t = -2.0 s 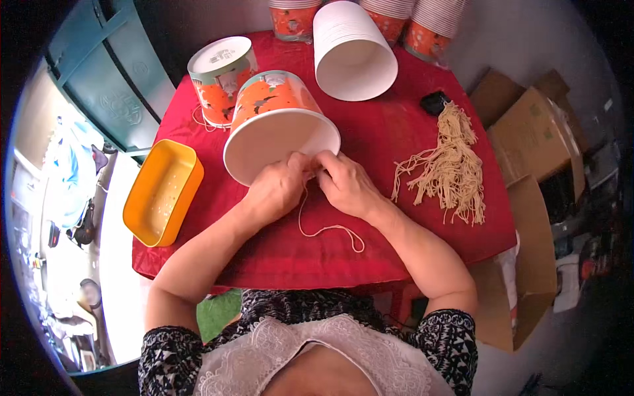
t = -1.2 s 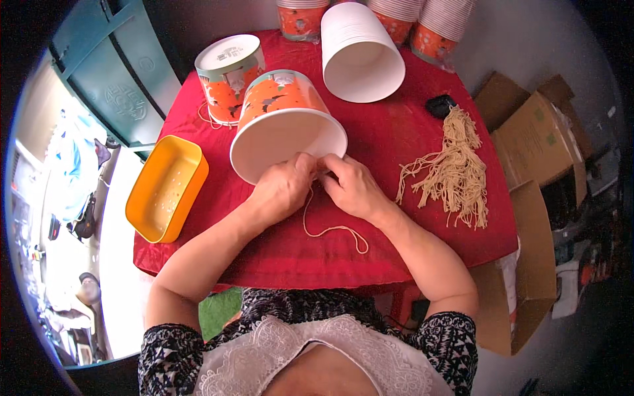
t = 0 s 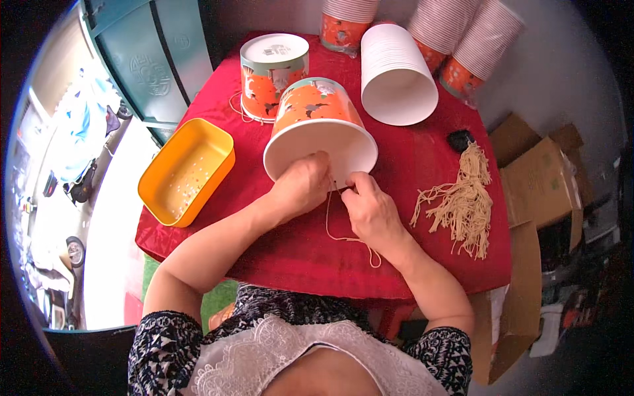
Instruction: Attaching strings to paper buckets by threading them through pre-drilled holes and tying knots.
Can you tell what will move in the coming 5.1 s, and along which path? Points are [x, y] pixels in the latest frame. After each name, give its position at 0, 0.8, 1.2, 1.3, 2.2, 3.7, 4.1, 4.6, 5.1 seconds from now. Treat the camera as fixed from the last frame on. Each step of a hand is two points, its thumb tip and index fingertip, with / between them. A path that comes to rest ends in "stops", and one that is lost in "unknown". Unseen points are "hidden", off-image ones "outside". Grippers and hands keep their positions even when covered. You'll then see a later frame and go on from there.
tan twine string: [343, 239] [352, 236] [348, 236] [356, 242] [370, 247] [344, 215] [358, 243] stops
left hand: [326, 173]/[322, 169] [340, 176]/[336, 180] [340, 177]/[334, 182] [341, 176]/[333, 184] [335, 186]/[334, 184] [336, 180]/[336, 182] [342, 178]/[341, 186] [341, 173]/[342, 184] [329, 182]/[333, 174]
right hand: [351, 200]/[353, 200] [355, 196]/[354, 194] [340, 222]/[352, 215] [353, 218]/[360, 213] [352, 192]/[355, 188] [355, 190]/[358, 179] [345, 190]/[350, 179] [348, 183]/[350, 181] [348, 181]/[351, 181]

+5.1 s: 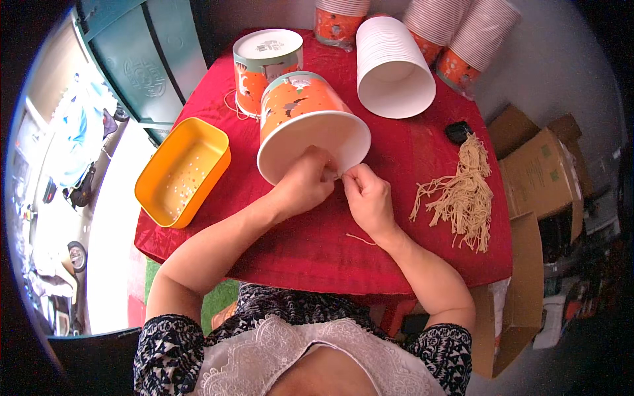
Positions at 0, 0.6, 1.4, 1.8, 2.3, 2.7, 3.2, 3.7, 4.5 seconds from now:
orange printed paper bucket: [311, 125] [312, 125] [314, 125] [317, 125] [313, 124] [309, 124] [309, 124] [320, 125] [339, 173]
tan twine string: [361, 239] [360, 238] [363, 239] [367, 242] [365, 240] [365, 241] [365, 241] [380, 232] [391, 216]
left hand: [328, 177]/[331, 169] [332, 184]/[335, 178] [334, 182]/[331, 178] [334, 181]/[330, 178] [330, 177]/[331, 177] [327, 176]/[326, 176] [328, 169]/[324, 172] [332, 181]/[330, 176] [301, 227]/[365, 106]
right hand: [347, 175]/[349, 176] [345, 174]/[349, 172] [343, 180]/[344, 176] [345, 178]/[344, 179] [343, 178]/[343, 176] [352, 185]/[351, 182] [354, 188]/[350, 185] [350, 160]/[358, 174] [370, 139]/[360, 135]

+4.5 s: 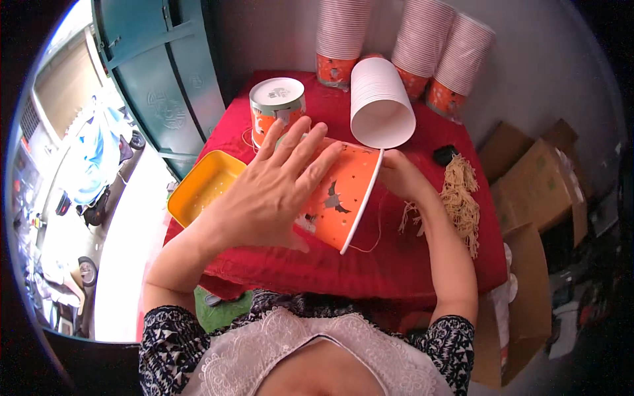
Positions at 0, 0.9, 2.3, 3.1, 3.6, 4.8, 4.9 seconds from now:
orange printed paper bucket: [335, 194] [326, 170] [327, 189] [327, 189] [328, 186] [328, 192] [328, 192]
tan twine string: [379, 228] [388, 196] [357, 214] [389, 203] [372, 173] stops
left hand: [304, 231]/[342, 142] [338, 210]/[272, 166] [341, 279]/[337, 271] [301, 227]/[300, 202] [314, 206]/[317, 201] [317, 226]/[320, 221] [318, 230]/[323, 221]
right hand: [359, 167]/[352, 164] [408, 225]/[394, 235] [385, 245]/[388, 227] [468, 216]/[466, 212] [373, 232]/[379, 234] [360, 226]/[366, 229] [357, 229]/[364, 230]

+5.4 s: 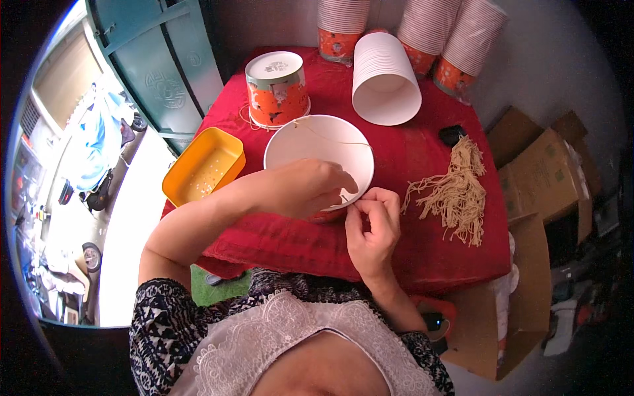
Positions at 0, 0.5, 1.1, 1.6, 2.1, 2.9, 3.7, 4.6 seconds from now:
orange printed paper bucket: [319, 166] [319, 167] [319, 168] [317, 168] [318, 165] [319, 166] [324, 140] [317, 128]
tan twine string: [368, 146] [372, 155] [371, 158] [330, 156] [342, 159] [348, 159] [338, 166] [312, 152]
left hand: [337, 198]/[349, 191] [339, 189]/[331, 188] [350, 194]/[348, 198] [350, 200]/[348, 200] [351, 198]/[350, 198] [351, 200]/[349, 195] [349, 206]/[351, 200] [328, 179]/[332, 172]
right hand: [351, 209]/[358, 206] [366, 214]/[369, 210] [380, 203]/[378, 188] [350, 171]/[338, 162] [368, 192]/[371, 186] [364, 190]/[364, 181] [369, 164]/[366, 171] [335, 159]/[345, 164]

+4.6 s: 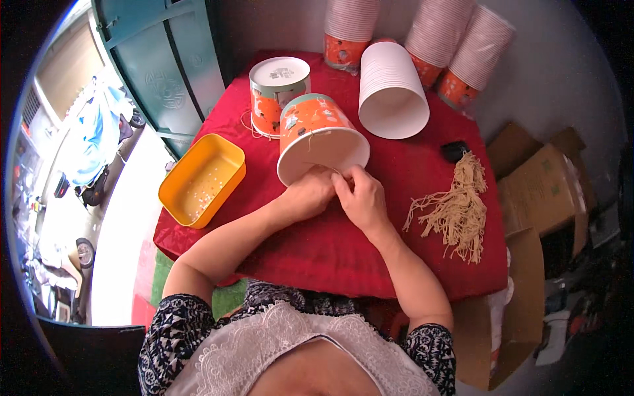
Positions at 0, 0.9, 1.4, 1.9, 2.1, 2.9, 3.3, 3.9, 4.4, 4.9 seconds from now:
tan twine string: [315, 164] [312, 161] [312, 166] [316, 164] [315, 164] [309, 209] [310, 208] [303, 199] [303, 213] [306, 214]
left hand: [330, 192]/[335, 186] [326, 183]/[328, 180] [323, 187]/[320, 183] [328, 189]/[325, 187] [332, 188]/[329, 189] [336, 182]/[330, 185] [335, 189]/[329, 186] [337, 195]/[336, 192] [334, 191]/[333, 188] [333, 190]/[334, 186]
right hand: [339, 173]/[349, 179] [363, 167]/[359, 179] [348, 180]/[353, 185] [349, 179]/[354, 185] [351, 180]/[356, 184] [310, 238]/[319, 236] [326, 205]/[332, 206] [312, 227]/[309, 223] [348, 184]/[348, 178] [340, 187]/[342, 184]

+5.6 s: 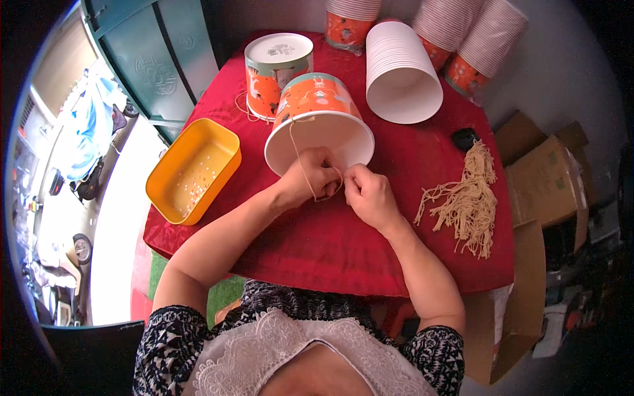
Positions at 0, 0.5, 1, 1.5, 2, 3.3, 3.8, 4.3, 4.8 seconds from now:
tan twine string: [312, 191] [313, 197] [318, 193] [308, 195] [305, 195] [301, 191] [313, 186] [322, 182] [316, 181]
right hand: [347, 178]/[350, 176] [354, 170]/[352, 162] [354, 169]/[351, 157] [353, 170]/[348, 157] [353, 172]/[345, 162] [352, 185]/[352, 179] [350, 187]/[350, 177] [353, 181]/[344, 168] [362, 174]/[361, 175]

